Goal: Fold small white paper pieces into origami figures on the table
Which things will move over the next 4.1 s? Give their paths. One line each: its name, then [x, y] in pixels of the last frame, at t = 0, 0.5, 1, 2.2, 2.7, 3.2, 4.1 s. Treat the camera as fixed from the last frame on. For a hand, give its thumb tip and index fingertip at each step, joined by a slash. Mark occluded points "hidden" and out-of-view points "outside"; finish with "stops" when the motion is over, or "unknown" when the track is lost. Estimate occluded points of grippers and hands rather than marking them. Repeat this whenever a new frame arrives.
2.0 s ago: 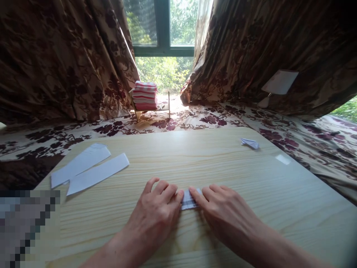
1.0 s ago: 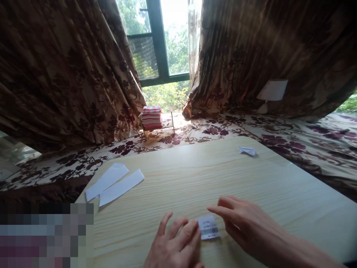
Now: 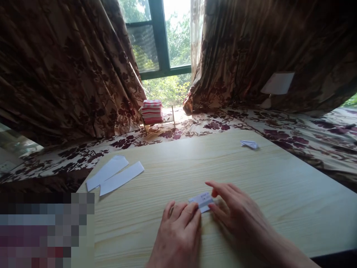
left hand: [198, 225]/[205, 215] [194, 217]/[201, 211] [193, 214]/[200, 211] [188, 217]/[198, 212] [187, 220]/[199, 214] [188, 219]/[197, 203] [191, 218]/[195, 199]
right hand: [217, 202]/[206, 187] [218, 215]/[205, 209] [222, 221]/[209, 213] [218, 200]/[208, 196] [225, 199]/[212, 191] [212, 208]/[208, 202] [213, 209]/[213, 208]

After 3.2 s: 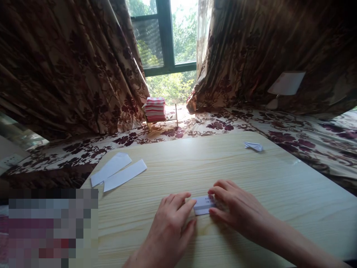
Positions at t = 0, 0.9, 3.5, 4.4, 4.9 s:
left hand: [190, 219]/[200, 203] [193, 218]/[197, 200] [4, 253]/[38, 232] outside outside/[54, 244]
right hand: [214, 208]/[211, 203] [215, 210]/[215, 208] unknown

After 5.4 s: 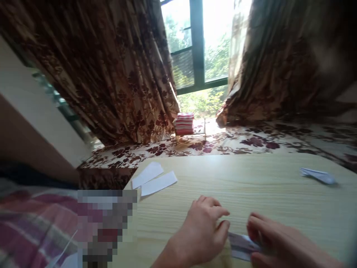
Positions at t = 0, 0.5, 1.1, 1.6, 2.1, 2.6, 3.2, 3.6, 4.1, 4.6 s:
small white printed paper slip: [243, 246] [232, 194] [220, 188] [218, 191] [219, 191] [214, 189] [215, 189] [219, 192] [235, 184] [240, 188]
left hand: [231, 228]/[236, 221] [228, 183]/[236, 199] [216, 182]/[229, 198] [214, 181]/[226, 195] [217, 185]/[229, 192] [213, 181]/[220, 186] [213, 182]/[220, 186] [213, 180]/[223, 188] [212, 178]/[209, 171] [237, 196]/[245, 198]

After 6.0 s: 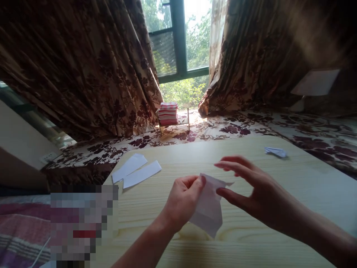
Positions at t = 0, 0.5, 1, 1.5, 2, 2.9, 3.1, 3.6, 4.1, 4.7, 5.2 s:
small white printed paper slip: [209, 203] [211, 192] [209, 193] [205, 205] [203, 206] [211, 195] [212, 193] [212, 178] [214, 187] [212, 185] [210, 178]
left hand: [210, 176]/[211, 193] [217, 200]/[219, 201] [208, 193]/[215, 199] [209, 185]/[214, 196] [207, 182]/[206, 195] [209, 190]/[218, 191] [212, 190]/[219, 191] [212, 182]/[216, 179] [212, 179]/[218, 186] [201, 172]/[207, 176] [205, 176]/[198, 157]
right hand: [222, 188]/[216, 172] [216, 170]/[221, 182] [214, 178]/[214, 184] [213, 181]/[204, 184] [220, 185]/[204, 188] [213, 169]/[211, 171] [214, 161]/[209, 159] [214, 153]/[218, 162] [211, 169]/[211, 172] [222, 187]/[205, 180] [216, 176]/[219, 169]

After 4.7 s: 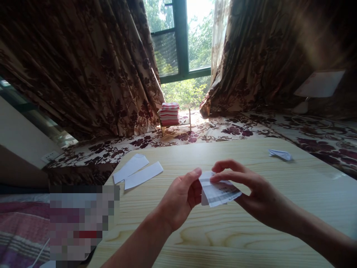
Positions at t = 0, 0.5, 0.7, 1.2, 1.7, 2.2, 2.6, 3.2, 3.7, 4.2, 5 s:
small white printed paper slip: [218, 188] [214, 181] [213, 179] [219, 187] [222, 201] [218, 203] [202, 195] [211, 190] [198, 181] [208, 188] [210, 188]
left hand: [205, 175]/[212, 179] [209, 179]/[201, 159] [207, 182]/[208, 169] [212, 182]/[216, 191] [214, 192]/[209, 206] [213, 197]/[206, 210] [204, 193]/[200, 208] [211, 190]/[214, 202] [194, 178]/[195, 190] [205, 183]/[205, 197] [209, 181]/[207, 195]
right hand: [228, 190]/[211, 184] [221, 178]/[224, 172] [220, 180]/[216, 173] [217, 179]/[219, 190] [220, 190]/[223, 204] [217, 194]/[224, 208] [229, 183]/[234, 198] [215, 190]/[218, 202] [234, 177]/[227, 172] [227, 189]/[219, 182] [226, 189]/[216, 183]

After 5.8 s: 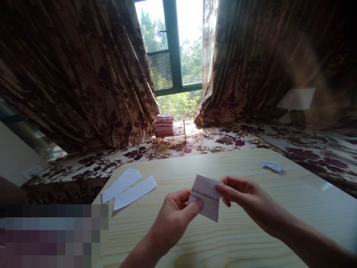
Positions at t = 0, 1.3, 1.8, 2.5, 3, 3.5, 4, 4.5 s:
small white printed paper slip: [205, 197] [207, 198] [206, 195] [205, 195] [209, 193] [212, 188] [211, 173] [201, 167]
left hand: [207, 200]/[213, 198] [206, 192]/[212, 199] [205, 189]/[213, 196] [204, 190]/[213, 193] [194, 187]/[191, 151] [215, 198]/[222, 201] [202, 184]/[203, 172] [187, 173]/[207, 183]
right hand: [215, 184]/[220, 198] [212, 192]/[206, 177] [212, 188]/[205, 175] [212, 190]/[207, 187] [215, 177]/[217, 183] [221, 159]/[219, 164] [212, 154]/[211, 158] [220, 177]/[213, 177]

